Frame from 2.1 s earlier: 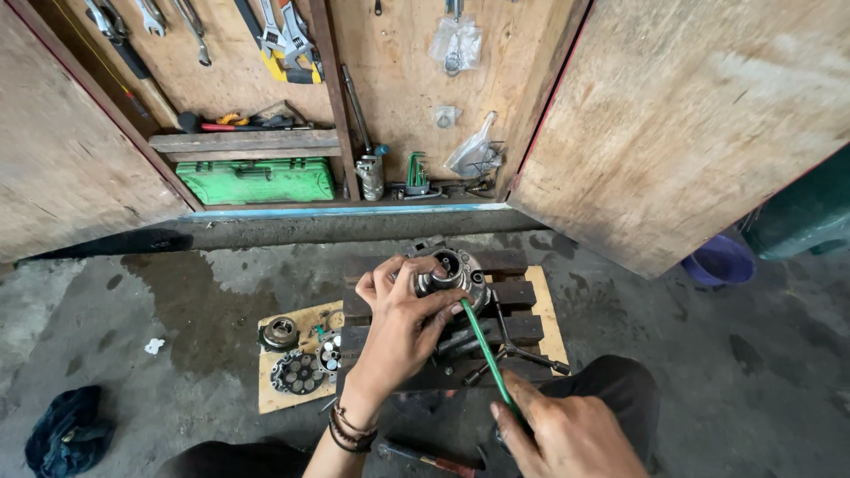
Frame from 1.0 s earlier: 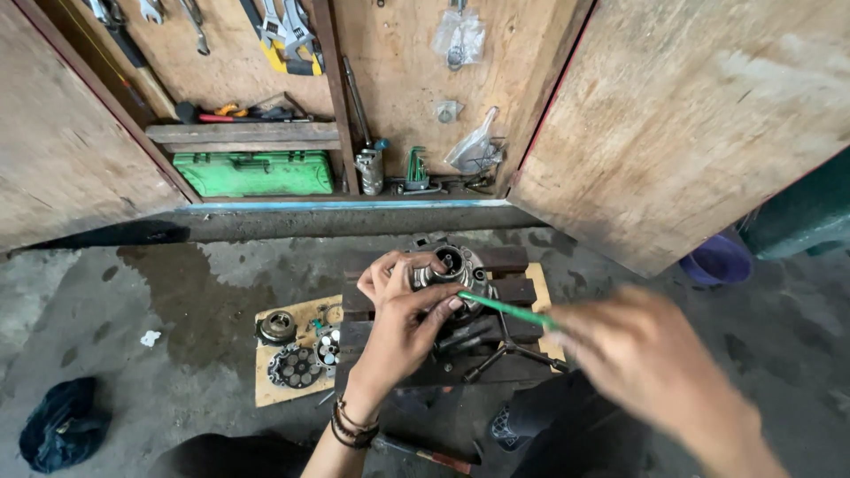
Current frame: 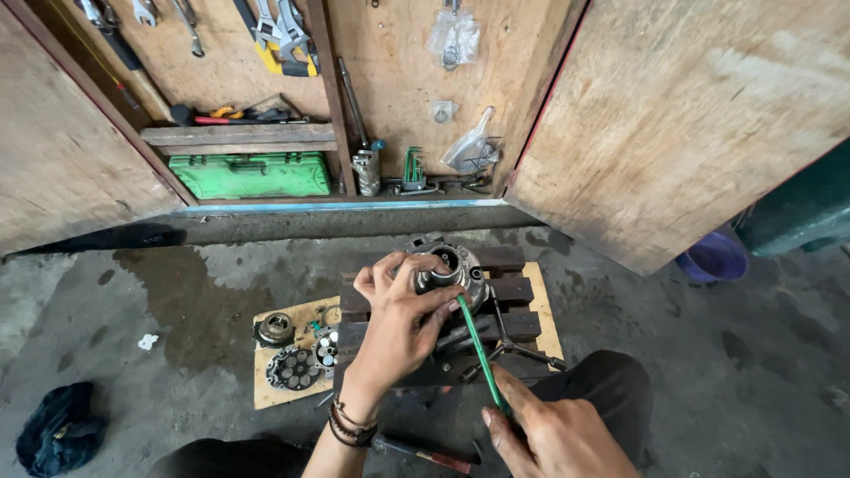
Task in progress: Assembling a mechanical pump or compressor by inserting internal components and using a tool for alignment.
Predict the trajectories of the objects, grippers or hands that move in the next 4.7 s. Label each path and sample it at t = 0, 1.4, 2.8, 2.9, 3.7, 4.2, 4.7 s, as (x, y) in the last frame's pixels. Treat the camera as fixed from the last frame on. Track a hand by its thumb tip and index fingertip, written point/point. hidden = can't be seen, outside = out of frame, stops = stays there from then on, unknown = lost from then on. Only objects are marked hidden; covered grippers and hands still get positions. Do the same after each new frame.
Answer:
long green hex key: (481, 352) (519, 310) (494, 334) (492, 335) (469, 265) (471, 264) (492, 261)
right hand: (496, 423)/(494, 370) (582, 331)/(577, 327) (528, 386)/(519, 358) (526, 390)/(517, 364) (508, 234)/(484, 210) (504, 231)/(484, 211) (527, 224)/(504, 208)

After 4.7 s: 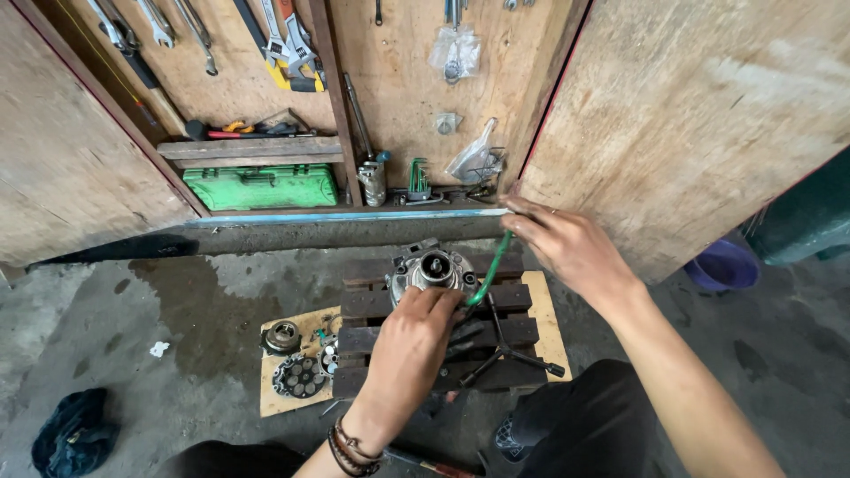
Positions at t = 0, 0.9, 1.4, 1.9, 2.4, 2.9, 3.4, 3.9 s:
long green hex key: (493, 268) (508, 309) (500, 331) (500, 335) (462, 270) (478, 269) (510, 303) (493, 337)
right hand: (527, 232)/(504, 216) (576, 329)/(563, 311) (547, 371)/(552, 371) (554, 386)/(551, 372) (476, 234)/(456, 217) (505, 234)/(485, 218) (561, 324)/(558, 321) (535, 384)/(533, 375)

